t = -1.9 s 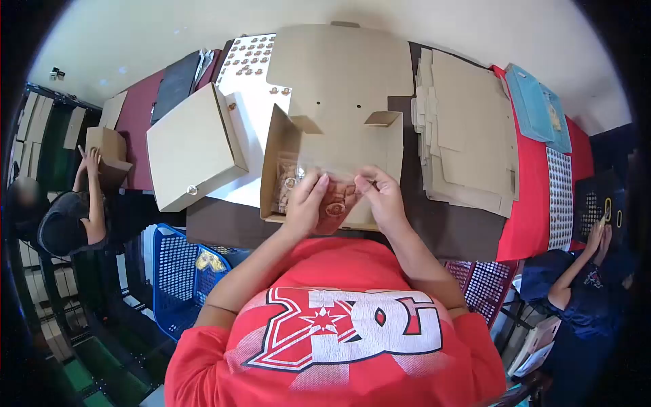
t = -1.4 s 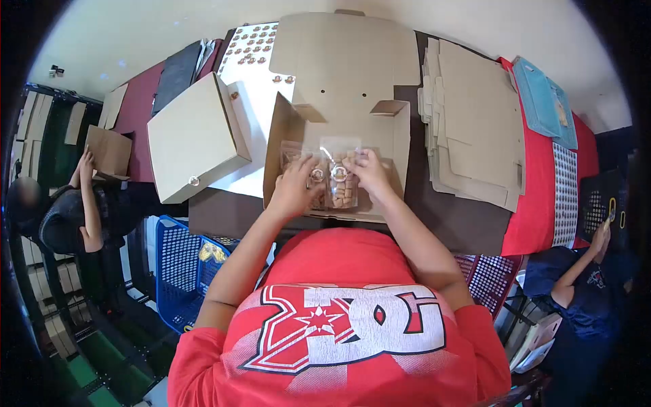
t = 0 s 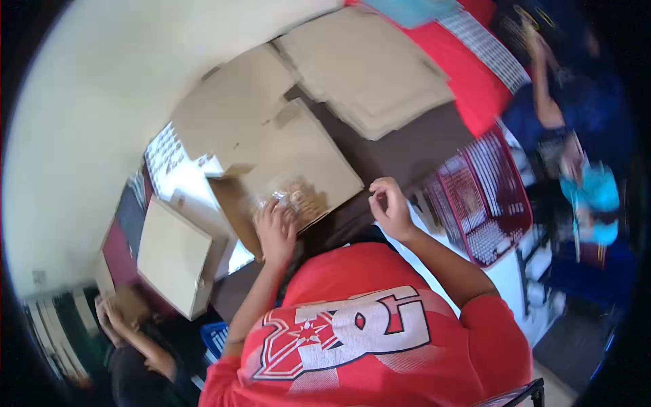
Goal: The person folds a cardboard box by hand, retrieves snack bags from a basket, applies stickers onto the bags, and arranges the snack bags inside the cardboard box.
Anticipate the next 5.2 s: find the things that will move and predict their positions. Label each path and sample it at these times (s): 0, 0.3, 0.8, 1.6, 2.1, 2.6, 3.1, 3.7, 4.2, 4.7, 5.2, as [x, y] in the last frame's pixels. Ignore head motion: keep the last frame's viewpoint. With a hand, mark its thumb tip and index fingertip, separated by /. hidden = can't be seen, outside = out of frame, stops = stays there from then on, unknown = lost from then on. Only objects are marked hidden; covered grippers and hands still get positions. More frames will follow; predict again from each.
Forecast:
clear zip bag of brown snacks: hidden [470, 202] [470, 202] [472, 202] [511, 202] [513, 202] [359, 261] [301, 239] [299, 209] [285, 191] [283, 189]
left hand: [291, 221]/[285, 209] [349, 245]/[357, 240] [463, 227]/[464, 228] [462, 198]/[463, 189] [504, 198]/[502, 204] [506, 248]/[516, 220] [358, 275]/[354, 261] [300, 244]/[297, 233] [289, 212]/[284, 200] [274, 196]/[275, 191] [271, 192]/[274, 195]
right hand: [372, 199]/[374, 187] [412, 253]/[417, 245] [494, 246]/[493, 246] [473, 211]/[470, 217] [499, 219]/[501, 211] [507, 211]/[495, 201] [363, 262]/[357, 242] [305, 245]/[306, 231] [298, 203]/[299, 194] [292, 178]/[287, 184] [295, 178]/[292, 179]

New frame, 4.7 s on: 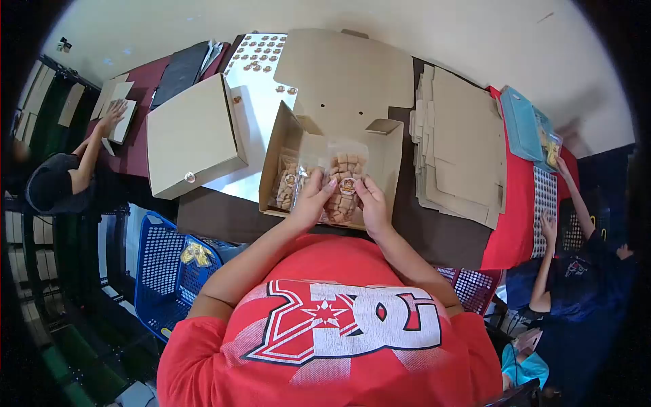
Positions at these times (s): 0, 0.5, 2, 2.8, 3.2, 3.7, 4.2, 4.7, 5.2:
clear zip bag of brown snacks: [344, 185] [341, 178] [344, 192] [346, 200] [345, 200] [350, 192] [360, 193] [345, 190] [357, 198]
left hand: [332, 180]/[334, 177] [331, 174]/[329, 177] [344, 190]/[340, 174] [342, 187]/[341, 179] [340, 181]/[336, 181] [365, 216]/[351, 169] [371, 225]/[345, 162] [345, 191]/[346, 177] [337, 158]/[353, 158]
right hand: [358, 181]/[347, 180] [355, 181]/[348, 178] [333, 213]/[347, 174] [353, 182]/[359, 178] [371, 186]/[370, 190] [360, 208]/[363, 187] [359, 185]/[356, 165] [356, 183]/[355, 175] [377, 193]/[369, 161]

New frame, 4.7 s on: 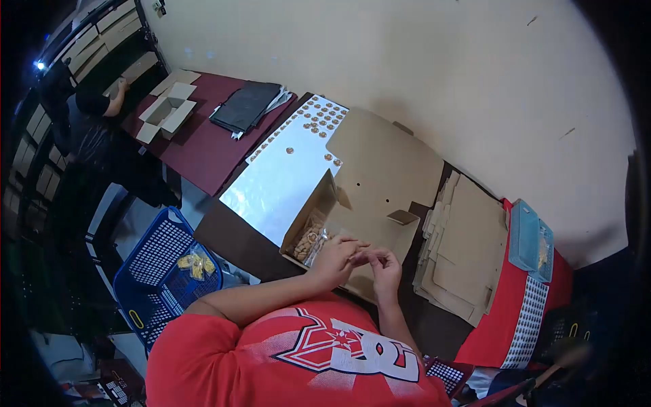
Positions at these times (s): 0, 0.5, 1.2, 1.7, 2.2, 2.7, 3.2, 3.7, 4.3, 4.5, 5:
clear zip bag of brown snacks: [363, 256] [371, 264] [359, 269] [355, 265] [362, 267] [361, 270] [358, 265] [358, 261] [358, 264] [354, 264] [352, 264]
left hand: [362, 258]/[366, 247] [364, 231]/[376, 235] [346, 273]/[353, 257] [341, 275]/[349, 262] [345, 276]/[349, 265] [343, 267]/[345, 255] [340, 265]/[343, 257] [345, 260]/[342, 246] [320, 243]/[319, 224] [317, 252]/[317, 234] [314, 260]/[323, 244]
right hand: [370, 255]/[371, 249] [387, 265]/[387, 241] [353, 263]/[372, 257] [348, 269]/[369, 259] [339, 297]/[359, 269] [347, 292]/[367, 270] [345, 293]/[358, 272] [345, 289]/[359, 269] [353, 268]/[371, 259] [345, 269]/[368, 262] [342, 268]/[364, 262]

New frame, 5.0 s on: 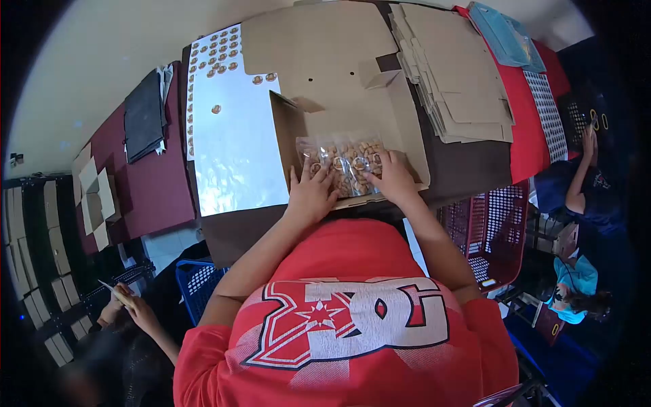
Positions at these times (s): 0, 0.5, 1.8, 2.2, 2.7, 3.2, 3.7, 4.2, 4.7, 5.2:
clear zip bag of brown snacks: [373, 162] [371, 157] [365, 164] [364, 162] [365, 161] [365, 164] [366, 168] [373, 161] [363, 153] [365, 156]
left hand: [337, 191]/[331, 167] [333, 198]/[333, 175] [337, 197]/[340, 173] [339, 194]/[336, 169] [339, 192]/[339, 167] [341, 197]/[347, 183] [341, 188]/[343, 168] [345, 192]/[347, 172] [341, 181]/[333, 161] [334, 184]/[327, 164]
right hand: [368, 174]/[382, 151] [369, 171]/[381, 147] [364, 179]/[379, 160] [363, 180]/[379, 157] [362, 178]/[379, 160] [365, 179]/[381, 155] [364, 171]/[376, 161] [376, 157]/[384, 153] [371, 154]/[376, 152] [369, 156]/[376, 156]

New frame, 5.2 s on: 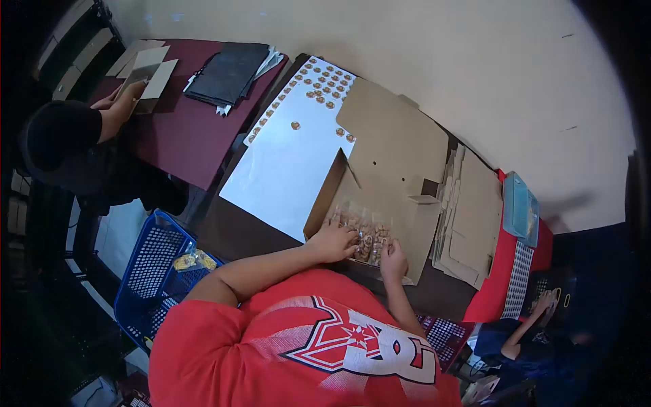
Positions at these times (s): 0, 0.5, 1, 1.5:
clear zip bag of brown snacks: [381, 242] [382, 243] [381, 248] [399, 261]
left hand: [356, 249]/[357, 232] [353, 247]/[353, 228] [355, 256]/[362, 237] [379, 256]/[385, 246]
right hand: [385, 244]/[389, 247] [378, 249]/[393, 238] [379, 257]/[395, 244] [449, 258]/[448, 249]

